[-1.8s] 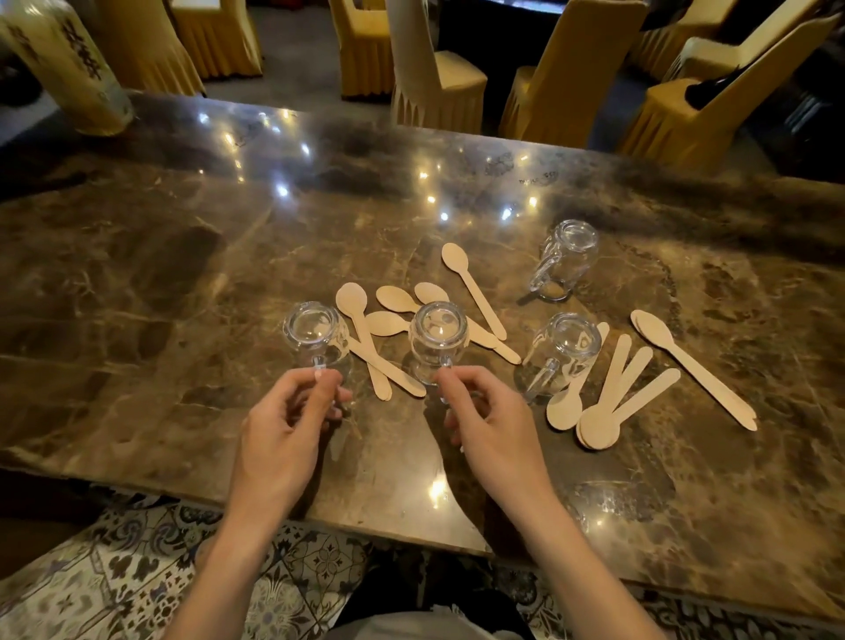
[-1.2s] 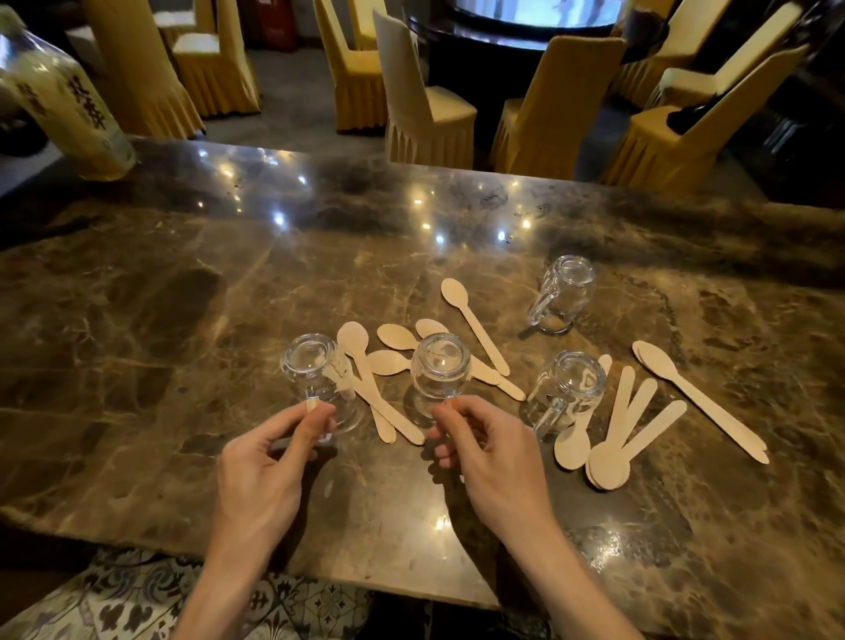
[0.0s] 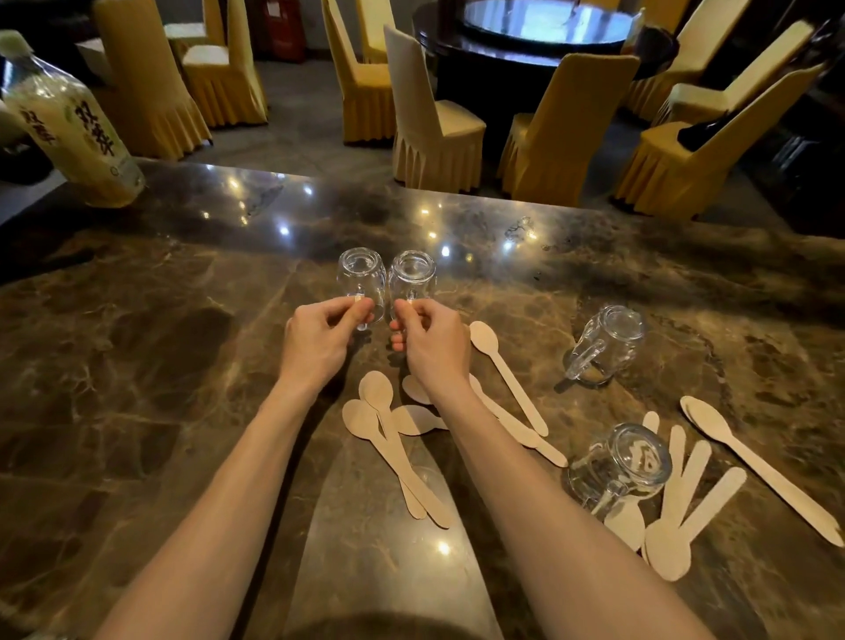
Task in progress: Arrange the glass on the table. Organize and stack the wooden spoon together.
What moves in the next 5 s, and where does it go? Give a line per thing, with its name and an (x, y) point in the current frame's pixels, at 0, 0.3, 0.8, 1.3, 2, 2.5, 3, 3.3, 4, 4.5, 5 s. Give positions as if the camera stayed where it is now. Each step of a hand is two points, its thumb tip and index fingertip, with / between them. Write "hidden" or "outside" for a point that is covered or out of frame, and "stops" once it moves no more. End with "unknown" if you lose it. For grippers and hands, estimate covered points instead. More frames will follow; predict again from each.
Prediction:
small clear glass mug: (605, 344) (605, 344) (605, 344) (605, 344) (594, 327) (494, 257) (477, 275) (472, 287) (471, 303) stops
small clear glass mug: (619, 468) (619, 468) (619, 468) (622, 467) (635, 449) (581, 297) (533, 283) (534, 292) (524, 305) stops
left hand: (368, 299)/(374, 298) (371, 298)/(374, 299) (534, 354)/(533, 336) (589, 360)/(589, 355) (577, 336)/(582, 330) (498, 277)/(502, 269) (484, 292)/(484, 286) (474, 309)/(478, 298) (472, 325)/(460, 308) (419, 437)/(430, 418) (416, 481)/(444, 462)
right hand: (401, 298)/(391, 313) (387, 305)/(388, 319) (672, 395)/(687, 355) (569, 504)/(639, 427) (604, 477)/(642, 396) (550, 312)/(590, 267) (503, 304)/(534, 259) (507, 314)/(534, 269) (607, 307)/(629, 246) (778, 498)/(782, 471) (798, 482)/(788, 444)

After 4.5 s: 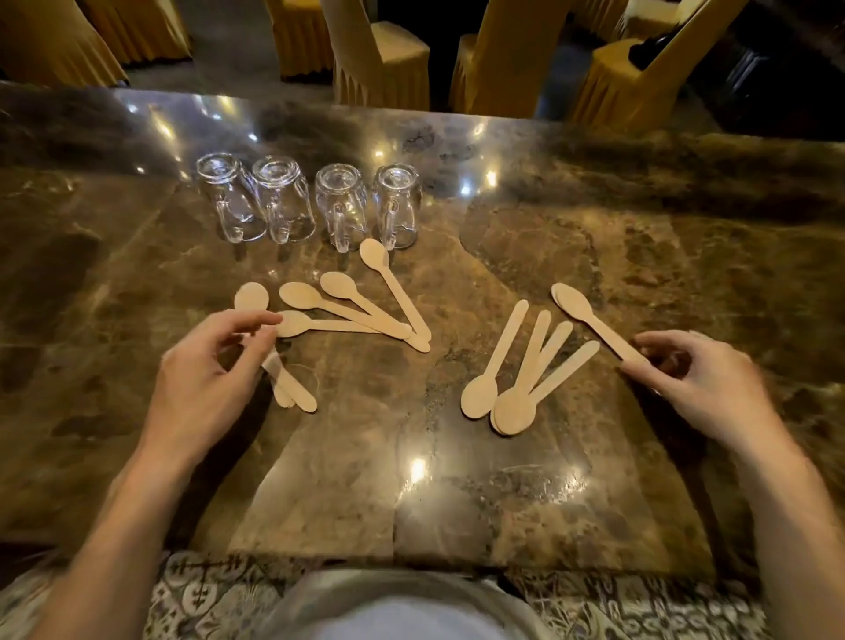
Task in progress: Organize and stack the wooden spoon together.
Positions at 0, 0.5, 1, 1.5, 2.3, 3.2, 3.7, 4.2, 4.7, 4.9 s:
bunch of wooden spoons: (531, 373) (531, 373) (537, 378) (549, 374) (504, 389) (364, 402) (360, 422) (358, 444) stops
left hand: (271, 331)/(282, 313) (278, 376)/(307, 357) (296, 366)/(316, 344) (360, 350)/(363, 337) (410, 383)/(422, 352) (363, 376)/(385, 367) (347, 444)/(356, 392) (340, 322)/(351, 288) (363, 319)/(379, 275) (362, 320)/(376, 279)
right hand: (621, 366)/(631, 344) (646, 353)/(645, 323) (605, 338)/(604, 323) (609, 329)/(603, 320) (562, 391)/(480, 328) (345, 433)/(356, 397) (353, 453)/(362, 401) (380, 310)/(411, 275) (367, 325)/(384, 283) (373, 327)/(375, 293)

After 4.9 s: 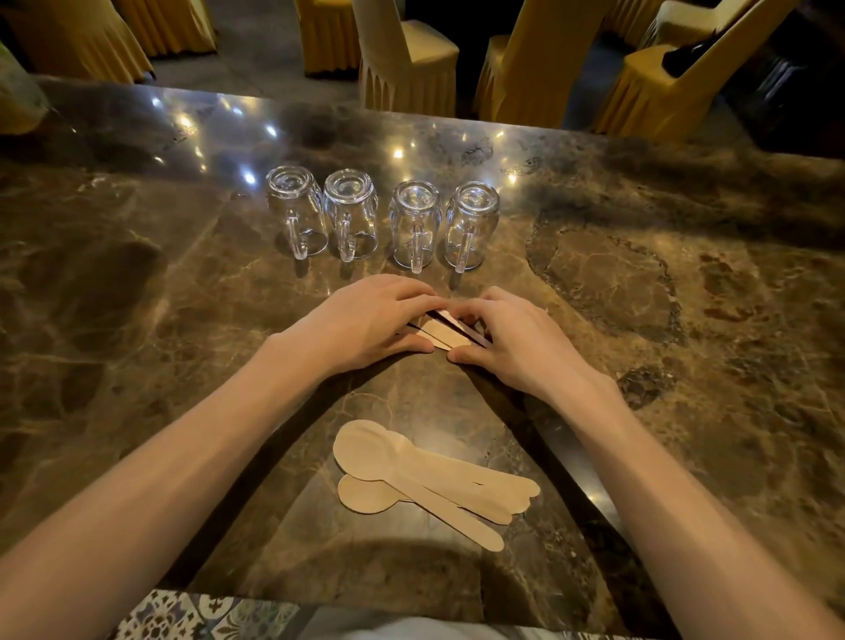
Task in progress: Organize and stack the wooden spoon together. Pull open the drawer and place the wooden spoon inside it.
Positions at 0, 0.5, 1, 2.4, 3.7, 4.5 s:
bunch of wooden spoons: (432, 478) (432, 478) (432, 478) (425, 476) (434, 459) (434, 459)
left hand: (433, 343)/(444, 299) (440, 350)/(426, 324) (438, 344)/(428, 326) (430, 520)/(415, 394) (228, 415)/(211, 366) (137, 421)/(159, 373)
right hand: (444, 352)/(443, 314) (444, 348)/(451, 328) (436, 343)/(441, 338) (429, 514)/(456, 432) (352, 583)/(357, 534) (229, 600)/(191, 598)

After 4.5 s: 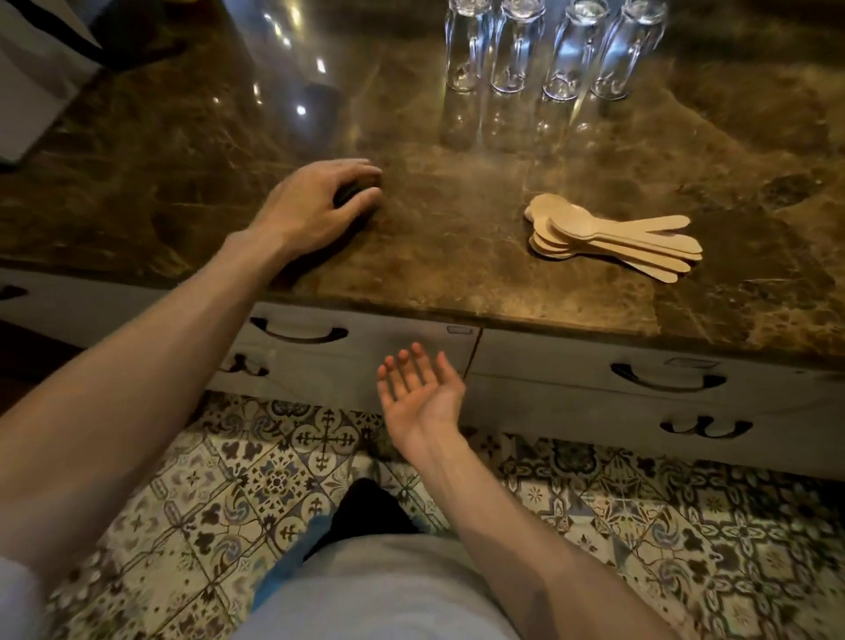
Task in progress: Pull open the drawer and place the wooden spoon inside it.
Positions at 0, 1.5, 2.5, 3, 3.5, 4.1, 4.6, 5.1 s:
bunch of wooden spoons: (607, 238) (607, 238) (601, 236) (590, 240) (583, 234) (276, 347) (319, 437) (350, 460)
white drawer with dark handle: (304, 333) (297, 435) stops
left hand: (376, 191)/(378, 164) (328, 191)/(324, 152) (320, 177)/(299, 145) (319, 177)/(298, 147) (318, 175)/(297, 141) (313, 177)/(294, 141) stops
right hand: (428, 350)/(403, 344) (283, 483)/(245, 487) (599, 257)/(629, 190) (581, 257)/(591, 220) (579, 250)/(591, 213) (242, 395)/(252, 345) (314, 460)/(320, 432) (357, 475)/(368, 454)

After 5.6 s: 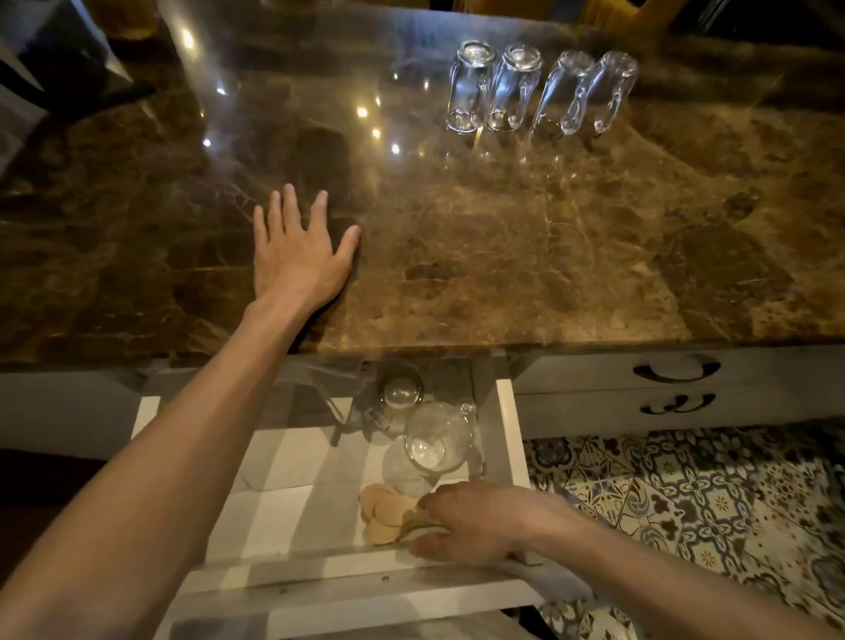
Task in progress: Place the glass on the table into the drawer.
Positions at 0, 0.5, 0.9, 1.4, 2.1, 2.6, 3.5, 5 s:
small clear glass mug: (469, 86) (469, 86) (469, 86) (469, 79) (462, 78) (389, 66) (247, 401) (262, 405)
small clear glass mug: (514, 87) (514, 87) (514, 87) (514, 83) (511, 72) (464, 113) (303, 438) (311, 418)
left hand: (355, 225)/(320, 189) (464, 116)/(461, 120) (493, 100)/(482, 101) (501, 99)/(490, 96) (474, 99)/(476, 97) (406, 123)/(407, 98) (231, 461)/(245, 442) (283, 445)/(283, 438)
right hand: (408, 542)/(424, 527) (517, 128)/(506, 143) (524, 98)/(535, 94) (514, 97)/(507, 104) (510, 90)/(495, 105) (468, 162)/(458, 151) (304, 493)/(296, 481) (291, 461)/(292, 453)

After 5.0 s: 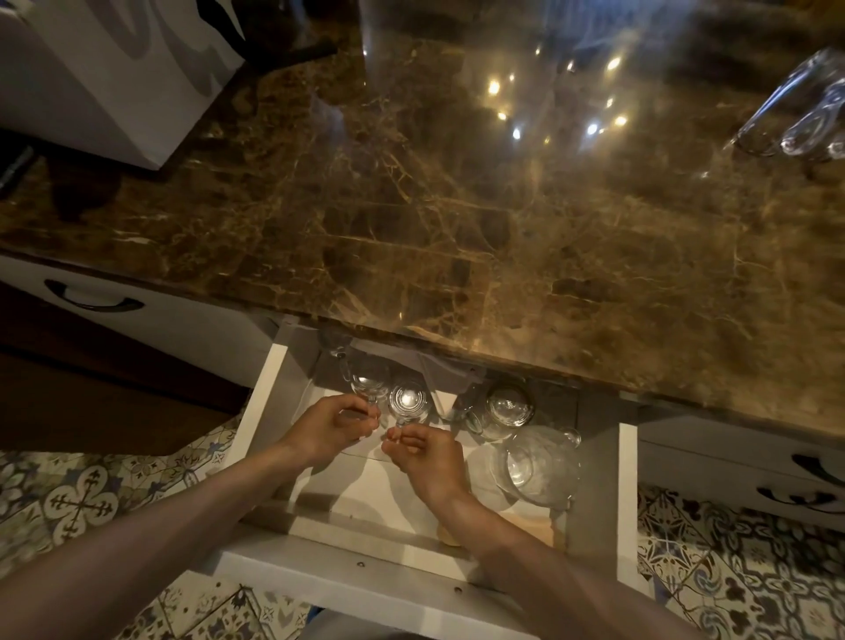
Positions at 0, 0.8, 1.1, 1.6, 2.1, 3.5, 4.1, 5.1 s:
small clear glass mug: (790, 106) (790, 106) (790, 106) (781, 103) (782, 104) (449, 271) (341, 417) (340, 406)
small clear glass mug: (829, 125) (829, 125) (829, 125) (816, 115) (822, 117) (508, 305) (381, 483) (429, 443)
left hand: (378, 424)/(380, 417) (710, 132)/(733, 104) (808, 136)/(808, 121) (841, 136)/(825, 121) (813, 141)/(818, 129) (450, 377)/(466, 349) (291, 469)/(317, 443) (328, 442)/(335, 429)
right hand: (382, 442)/(384, 434) (766, 213)/(771, 185) outside outside outside/(838, 139) (499, 411)/(487, 390) (410, 529)/(404, 525) (415, 500)/(413, 491)

